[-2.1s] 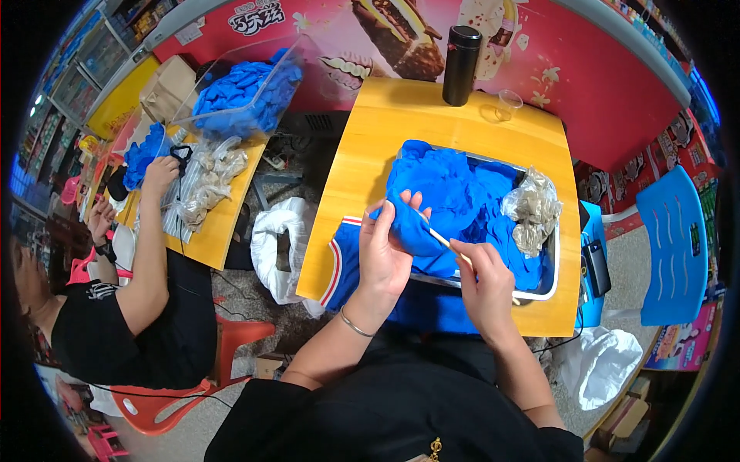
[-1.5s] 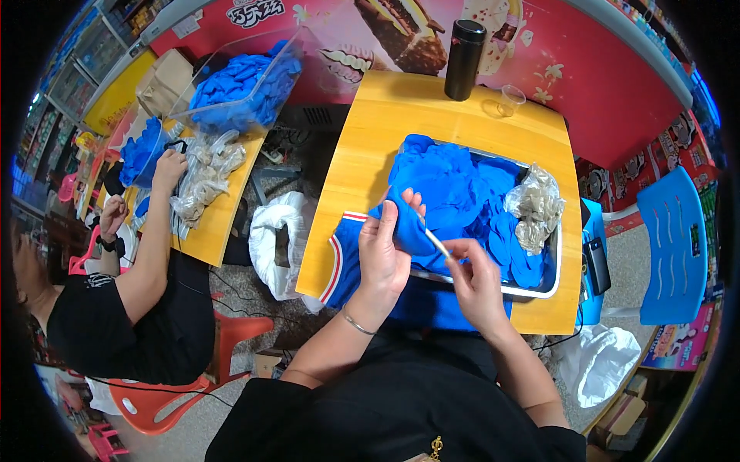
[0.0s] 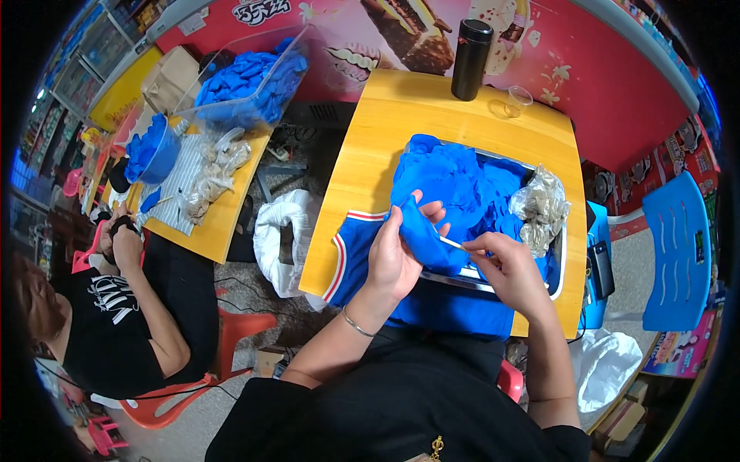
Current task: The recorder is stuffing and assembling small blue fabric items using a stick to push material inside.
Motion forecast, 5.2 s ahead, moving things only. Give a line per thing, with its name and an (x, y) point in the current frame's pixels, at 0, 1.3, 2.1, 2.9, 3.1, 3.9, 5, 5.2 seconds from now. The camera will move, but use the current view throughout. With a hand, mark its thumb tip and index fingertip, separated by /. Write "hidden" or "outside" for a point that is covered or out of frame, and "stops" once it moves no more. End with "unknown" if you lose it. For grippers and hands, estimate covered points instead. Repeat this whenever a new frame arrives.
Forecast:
wooden stick: (462, 247) (472, 260) (505, 257) (514, 228) (516, 227) (510, 285) (505, 288) (500, 292)
blue fabric piece: (428, 240) (432, 248) (432, 244) (468, 249) (471, 245) hidden (469, 244) (470, 239)
left hand: (394, 203)/(423, 190) (429, 214)/(441, 201) (401, 207)/(435, 202) (427, 218)/(475, 211) (441, 223)/(468, 210) unknown
right hand: (481, 255)/(475, 244) (476, 262)/(474, 259) (516, 274)/(515, 260) (493, 234)/(491, 229) (516, 245)/(518, 225) (518, 289)/(512, 269) (503, 288)/(499, 276) (503, 299)/(496, 289)

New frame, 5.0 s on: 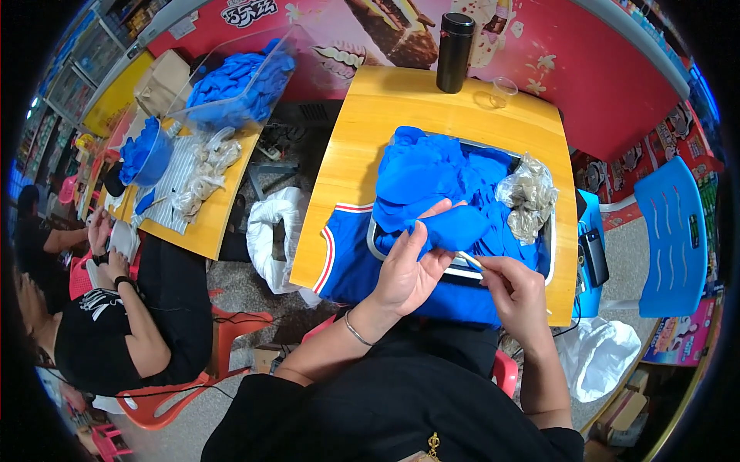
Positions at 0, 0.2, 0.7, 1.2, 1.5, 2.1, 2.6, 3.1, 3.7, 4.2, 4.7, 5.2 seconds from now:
wooden stick: (491, 273) (487, 277) (501, 272) (508, 275) (494, 272) (494, 271) (519, 270) (505, 265) (503, 261) (480, 259) (478, 262) (467, 276)
blue fabric piece: (452, 229) (452, 223) (453, 233) (452, 239) (453, 235) (460, 240) (452, 236) (448, 229) (448, 220) (435, 214) (439, 216) (440, 226)
left hand: (422, 216)/(450, 196) (419, 214)/(445, 194) (432, 225)/(450, 199) (438, 233)/(452, 209) (434, 234)/(443, 208) (436, 238)/(442, 220) (422, 226)/(432, 220) (423, 223)/(434, 209) (428, 223)/(430, 202) (421, 216)/(415, 210) (421, 220)/(417, 206) (410, 217)/(409, 217)
right hand: (490, 273)/(485, 261) (490, 283)/(483, 274) (495, 269)/(491, 258) (494, 269)/(492, 260) (487, 266)/(485, 258) (485, 268)/(483, 259) (504, 264)/(498, 254) (487, 257)/(484, 248) (487, 249)/(484, 240) (469, 251)/(469, 239) (468, 257)/(467, 245) (455, 269)/(453, 261)

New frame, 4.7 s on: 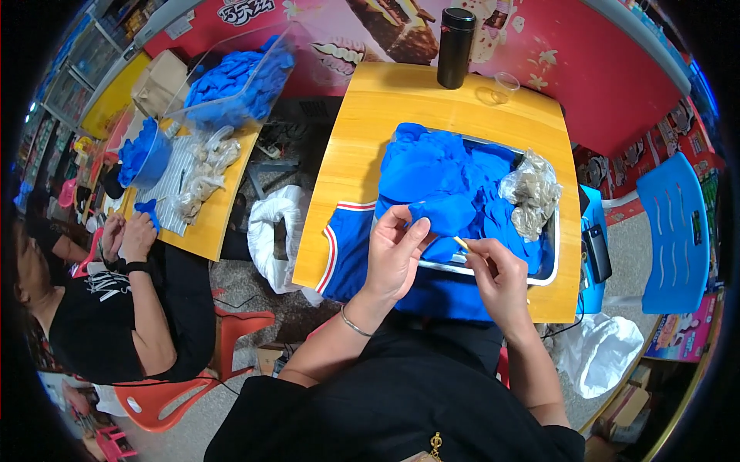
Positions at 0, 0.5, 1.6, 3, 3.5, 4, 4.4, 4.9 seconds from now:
wooden stick: (482, 261) (471, 275) (475, 275) (490, 269) (516, 244) hidden hidden hidden
blue fabric piece: (443, 215) (444, 226) (444, 236) (445, 223) (437, 217) (483, 224) (474, 240) (467, 233)
left hand: (425, 219)/(420, 206) (413, 217)/(412, 216) (431, 233)/(428, 226) (419, 224)/(431, 207) (404, 216)/(418, 203) (418, 220)/(451, 212) (400, 208)/(472, 207) (402, 208)/(473, 208)
right hand: (472, 256)/(472, 244) (460, 269)/(457, 260) (461, 266)/(466, 258) (473, 260)/(478, 252) (498, 214)/(502, 189) (482, 237)/(489, 213) (508, 255)/(507, 233) (475, 239)/(488, 223)

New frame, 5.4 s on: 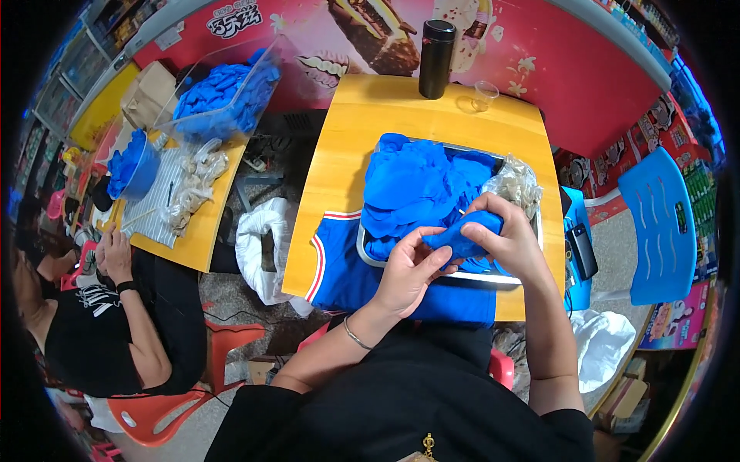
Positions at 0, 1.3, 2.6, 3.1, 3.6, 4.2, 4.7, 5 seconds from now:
blue fabric piece: (462, 236) (448, 258) (465, 262) (468, 278) (486, 277) (530, 293) (574, 342) (596, 362)
left hand: (450, 247)/(449, 226) (443, 242)/(459, 251) (458, 279)/(460, 265) (458, 289)/(457, 276) (474, 283)/(479, 275) (520, 291)/(528, 287) (573, 317)/(591, 300) (556, 301)/(567, 288)
right hand: (465, 225)/(475, 221) (480, 256)/(473, 247) (499, 270)/(499, 260) (486, 294)/(496, 280) (502, 290)/(514, 280) (542, 303)/(552, 289) (586, 343)/(591, 338) (600, 365)/(601, 366)

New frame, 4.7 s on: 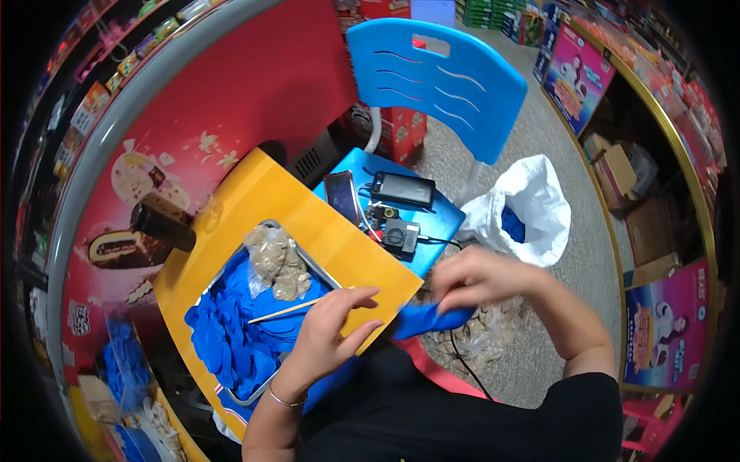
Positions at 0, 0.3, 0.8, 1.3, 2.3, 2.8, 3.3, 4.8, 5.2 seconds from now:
blue fabric piece: (430, 319) (536, 243) (517, 232) (508, 231) hidden hidden hidden hidden hidden
blue fabric piece: hidden hidden hidden hidden hidden (219, 341) (219, 341) (251, 368) (248, 346)
left hand: (383, 319)/(380, 290) (375, 307)/(372, 287) (252, 324)/(250, 318) (189, 366)/(189, 364) (258, 392)/(263, 371) unknown
right hand: (450, 303)/(451, 291) (542, 240)/(545, 239) (524, 225)/(529, 227) (512, 225)/(516, 225) (529, 215)/(530, 221) (406, 266)/(394, 255) (228, 342)/(212, 331) (254, 365)/(257, 365) (253, 357)/(259, 356)

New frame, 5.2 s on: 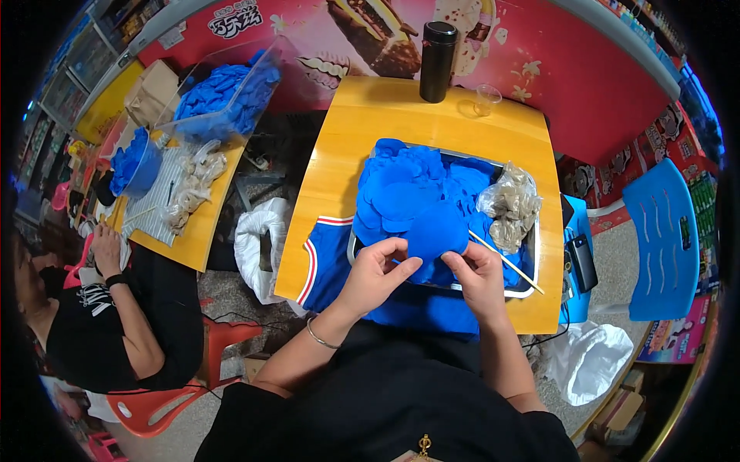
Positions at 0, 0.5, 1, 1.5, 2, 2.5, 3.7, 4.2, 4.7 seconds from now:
blue fabric piece: (437, 234) (426, 247) (426, 246) (416, 250) (413, 261) (410, 248) (406, 241) (402, 243) (409, 246)
left hand: (422, 256)/(416, 258) (417, 265)/(406, 275) (411, 263)/(405, 269) (417, 266)/(409, 267) (411, 261)/(412, 263) (413, 261)/(415, 257) (401, 246)/(398, 237) (397, 241)/(396, 240) (407, 254)/(406, 247)
right hand: (445, 253)/(442, 254) (438, 255)/(436, 258) (439, 259)/(443, 254) (417, 262)/(431, 247) (423, 256)/(433, 245) (418, 257)/(420, 245) (419, 248)/(421, 243) (418, 248)/(415, 241) (426, 239)/(421, 233)

